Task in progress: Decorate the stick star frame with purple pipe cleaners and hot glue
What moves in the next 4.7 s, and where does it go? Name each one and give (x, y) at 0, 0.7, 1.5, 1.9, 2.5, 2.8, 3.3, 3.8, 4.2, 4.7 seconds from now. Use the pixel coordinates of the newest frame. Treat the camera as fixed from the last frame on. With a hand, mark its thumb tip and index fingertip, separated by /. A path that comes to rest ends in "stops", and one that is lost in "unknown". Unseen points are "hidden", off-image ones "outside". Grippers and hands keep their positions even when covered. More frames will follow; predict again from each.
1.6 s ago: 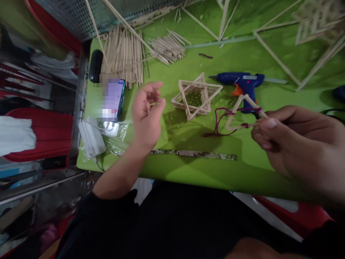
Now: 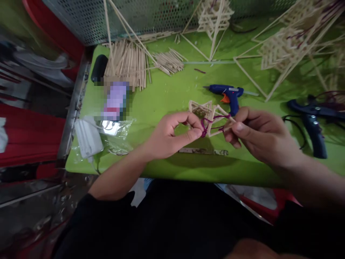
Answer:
small stick triangle with purple cord: (218, 122) (222, 145) (207, 143) (224, 114) (215, 126) (211, 126) (204, 119) (202, 122) stops
left hand: (204, 135)/(202, 133) (200, 161)/(218, 126) unknown
right hand: (228, 126)/(234, 131) (227, 141)/(232, 133) (212, 146)/(222, 142) (235, 124)/(238, 131) (227, 129)/(229, 136) (223, 131)/(224, 138) (213, 124)/(214, 126) (210, 130)/(213, 135) (217, 126)/(221, 126) (229, 137)/(230, 138)

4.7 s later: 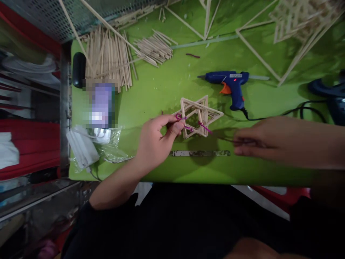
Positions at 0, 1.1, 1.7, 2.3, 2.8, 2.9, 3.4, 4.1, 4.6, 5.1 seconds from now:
left hand: (192, 126)/(187, 126) (189, 113)/(184, 120) (190, 120)/(183, 124) (193, 130)/(186, 133) (192, 125)/(187, 128) (192, 123)/(187, 127) (187, 125)/(183, 126) (190, 125)/(186, 118) (178, 124)/(182, 114) (180, 121)/(179, 119)
right hand: (228, 143)/(231, 138) (215, 125)/(217, 118) (205, 131)/(205, 132) (203, 132)/(201, 129) (207, 122)/(208, 127) (206, 122)/(207, 126) (207, 122)/(209, 126) (222, 124)/(224, 125) (274, 77)/(274, 72) outside/(290, 97)

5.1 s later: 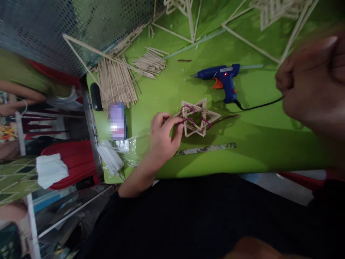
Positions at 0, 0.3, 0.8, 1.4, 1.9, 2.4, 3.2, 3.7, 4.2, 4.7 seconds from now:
left hand: (182, 124)/(181, 122) (179, 127)/(179, 127) (180, 133)/(181, 135) (191, 133)/(186, 126) (193, 130)/(187, 123) (194, 132)/(188, 119) (189, 129)/(188, 120) (190, 130)/(190, 122) (190, 130)/(190, 126) (184, 130)/(186, 129)
right hand: (321, 33)/(282, 84) (249, 85)/(270, 94) (227, 113)/(234, 111) (211, 126)/(210, 116) (210, 122)/(210, 116) (212, 123)/(206, 117) (211, 123)/(202, 118) (211, 121)/(202, 118) (213, 121)/(202, 118) (217, 118)/(212, 110)

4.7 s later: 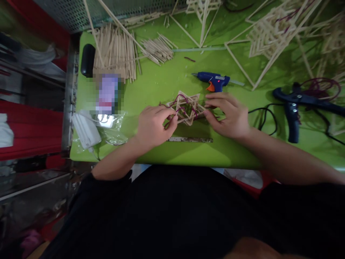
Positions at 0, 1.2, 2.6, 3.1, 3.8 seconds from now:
blue hot glue gun: (216, 80) (260, 52) (248, 87) (229, 91) (235, 86)
left hand: (175, 116)/(177, 117) (200, 181)/(196, 177) (178, 114)/(179, 88) (187, 133)/(183, 93) (180, 133)/(168, 84)
right hand: (205, 113)/(202, 106) (237, 77)/(239, 74) (231, 106)/(232, 101) (213, 102)/(219, 102) (214, 93)/(220, 99)

